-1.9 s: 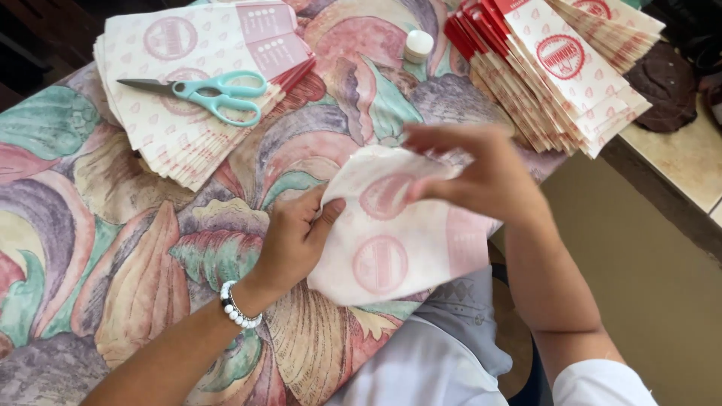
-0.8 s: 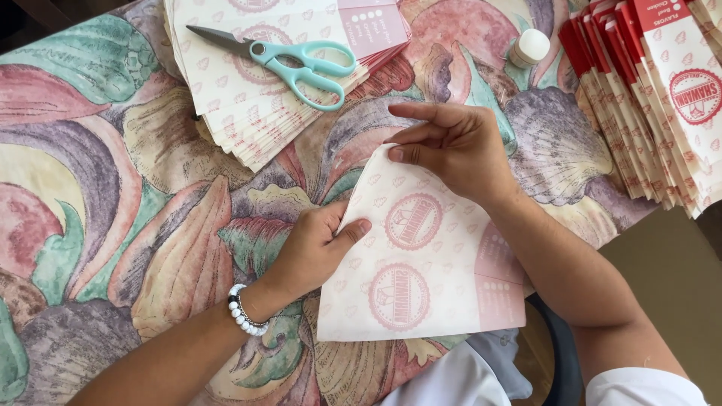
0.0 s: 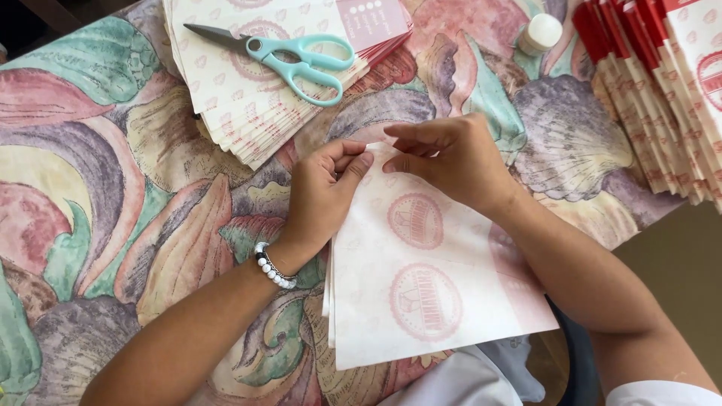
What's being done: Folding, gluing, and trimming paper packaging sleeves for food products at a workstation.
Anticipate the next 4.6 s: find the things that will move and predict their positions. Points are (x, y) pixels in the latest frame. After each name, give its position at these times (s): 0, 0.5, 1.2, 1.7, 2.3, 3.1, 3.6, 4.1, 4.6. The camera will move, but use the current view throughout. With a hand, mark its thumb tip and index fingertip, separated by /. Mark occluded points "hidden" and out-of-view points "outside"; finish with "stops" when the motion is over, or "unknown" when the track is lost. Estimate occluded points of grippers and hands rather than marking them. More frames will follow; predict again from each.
bunch of pink-and-white printed paper sleeves: (432, 257) (426, 254) (422, 244) (427, 240) (428, 241) (433, 246) (457, 263) (460, 280) (464, 277)
left hand: (367, 152)/(373, 152) (371, 157)/(374, 155) (364, 151)/(375, 155) (365, 151)/(373, 152) (361, 148)/(374, 149) (403, 178)/(405, 190) (408, 205)/(387, 239) (412, 211)/(392, 245) (422, 229)/(404, 257)
right hand: (391, 160)/(387, 121) (388, 153)/(380, 127) (379, 147)/(373, 142) (388, 149)/(379, 140) (383, 150)/(380, 140) (396, 143)/(394, 140) (420, 155)/(418, 153) (428, 167)/(421, 157) (436, 158)/(433, 154)

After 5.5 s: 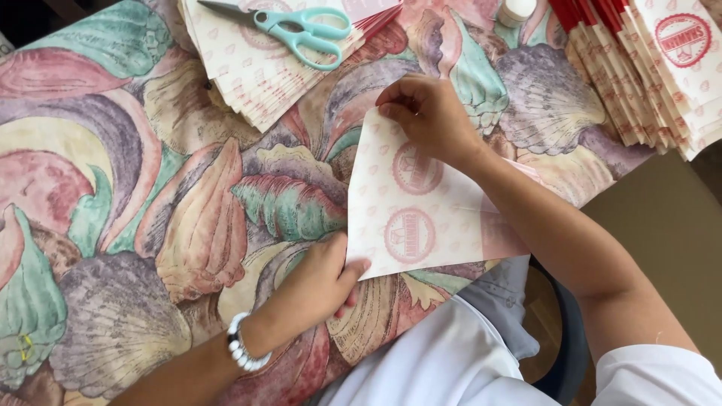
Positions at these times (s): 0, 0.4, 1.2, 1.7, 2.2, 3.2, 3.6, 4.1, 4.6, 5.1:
bunch of pink-and-white printed paper sleeves: (429, 203) (437, 201) (439, 174) (461, 146) (466, 144) (459, 154) (463, 148) (482, 169) (494, 188) (497, 167)
left hand: (367, 266)/(360, 271) (367, 152)/(346, 119) (375, 149)/(378, 180) (411, 167)/(409, 180) (392, 173)/(386, 196) (400, 169)/(387, 192) (395, 195)/(389, 214) (413, 206)/(392, 222) (410, 216)/(377, 231) (473, 161)/(460, 90)
right hand: (383, 107)/(381, 107) (385, 107)/(381, 111) (533, 164)/(578, 71) (543, 143)/(563, 130) (542, 155)/(560, 150) (512, 173)/(533, 160) (521, 182)/(545, 165) (583, 135)/(699, 58) (515, 133)/(522, 72) (489, 114)/(499, 66)

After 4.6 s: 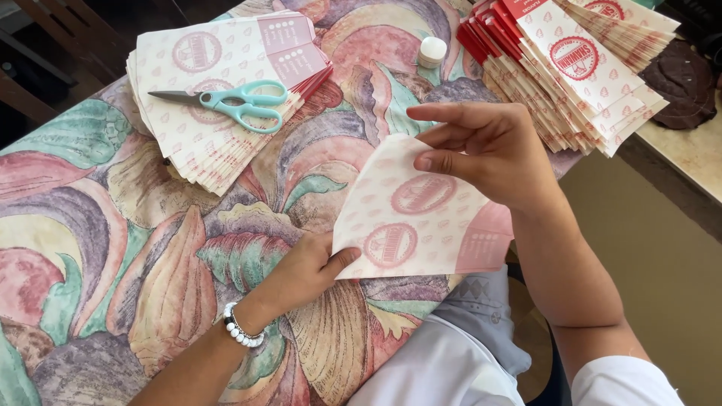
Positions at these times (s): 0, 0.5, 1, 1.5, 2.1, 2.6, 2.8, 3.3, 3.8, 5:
bunch of pink-and-white printed paper sleeves: (423, 214) (409, 199) (419, 195) (410, 189) (410, 207) (416, 221) (419, 241) (406, 248) (403, 250) (410, 248)
left hand: (361, 251)/(334, 270) (373, 201)/(365, 139) (385, 169)/(381, 190) (364, 162)/(371, 168) (302, 156)/(319, 145) (301, 192)/(305, 168) (300, 206)/(307, 192) (319, 211)/(326, 197) (320, 201)/(330, 205) (324, 210)/(329, 203)
right hand: (421, 166)/(413, 116) (395, 155)/(390, 115) (390, 146)/(383, 102) (405, 150)/(419, 78) (511, 165)/(525, 142) (527, 190)/(566, 137) (537, 197)/(570, 159) (492, 205)/(498, 190) (493, 199)/(495, 195) (484, 192)/(489, 184)

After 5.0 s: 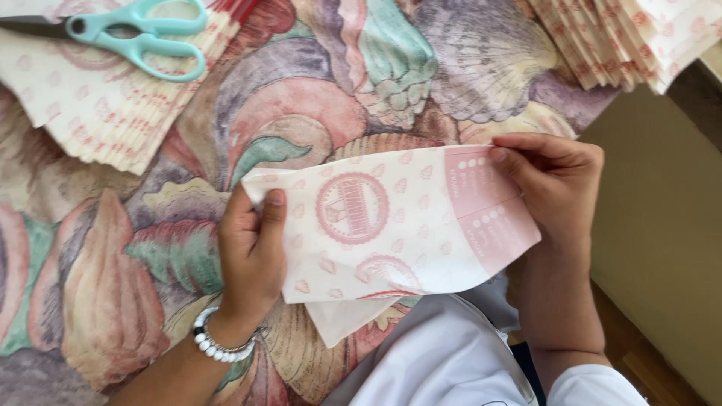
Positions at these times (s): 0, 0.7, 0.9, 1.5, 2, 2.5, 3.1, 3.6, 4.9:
bunch of pink-and-white printed paper sleeves: (395, 231) (398, 232) (398, 229) (414, 262) (470, 267) (472, 311) (484, 359) (486, 365) (405, 217)
left hand: (277, 193)/(285, 179) (277, 198)/(288, 187) (270, 193)/(280, 196) (272, 201)/(287, 171) (234, 365)/(301, 299) outside/(298, 373) outside/(292, 405) outside/(230, 401) (284, 187)/(286, 177)
right hand: (491, 150)/(499, 139) (494, 151)/(497, 151) (495, 150)/(501, 149) (527, 152)/(534, 156) (644, 204)/(650, 208) (659, 213)/(670, 217) outside/(713, 282) outside (481, 137)/(464, 135)

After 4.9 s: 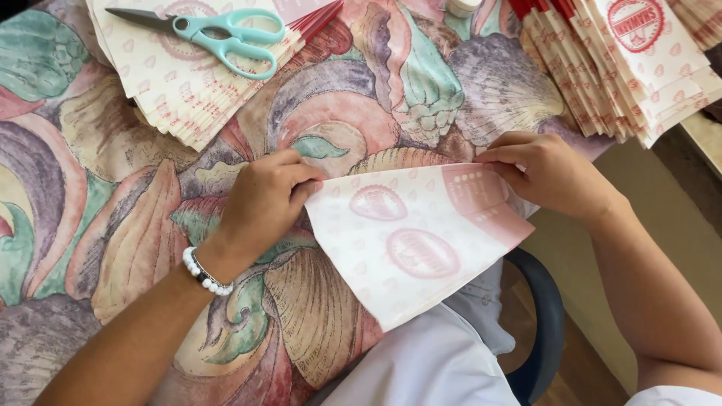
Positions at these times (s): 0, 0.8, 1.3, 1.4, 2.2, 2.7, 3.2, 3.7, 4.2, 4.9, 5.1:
bunch of pink-and-white printed paper sleeves: (420, 226) (401, 235) (399, 223) (400, 221) (396, 228) (393, 221) (391, 213) (387, 208) (387, 201) stops
left hand: (318, 183)/(322, 175) (318, 185)/(323, 183) (317, 183)/(322, 181) (316, 183)/(322, 180) (316, 186)/(322, 178) (316, 196)/(318, 171) (318, 191)/(318, 165) (314, 180)/(307, 157) (310, 175)/(304, 153) stops
right hand: (493, 165)/(478, 162) (368, 224)/(360, 198) (375, 181)/(371, 175) (380, 178)/(373, 176) (378, 175)/(373, 176) (392, 176)/(378, 169) (344, 181)/(337, 161) (338, 173)/(337, 167) (328, 168)/(330, 165) stops

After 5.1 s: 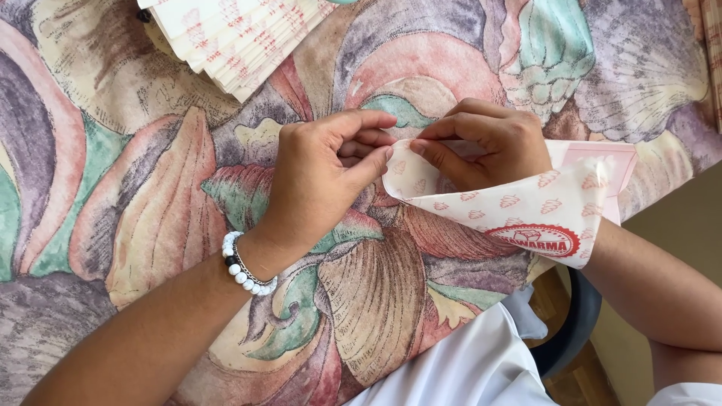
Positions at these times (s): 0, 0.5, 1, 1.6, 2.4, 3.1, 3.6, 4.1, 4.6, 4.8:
bunch of pink-and-white printed paper sleeves: (508, 203) (506, 209) (506, 208) (501, 216) (503, 205) (511, 209) (513, 172) (520, 145) (512, 214) (516, 223)
left hand: (396, 150)/(396, 116) (396, 150)/(399, 120) (390, 153)/(400, 123) (397, 148)/(406, 120) (387, 135)/(403, 144) (392, 145)/(409, 137) (389, 150)/(407, 135) (383, 144)/(396, 149) (397, 147)/(413, 139) (398, 147)/(407, 142)
right hand: (414, 142)/(423, 139) (411, 143)/(422, 142) (411, 144)/(421, 141) (408, 147)/(420, 141) (525, 148)/(510, 134) (598, 145)/(587, 139) (607, 145)/(593, 135) (607, 147)/(593, 138) (533, 266)/(507, 255) (527, 283)/(511, 302)

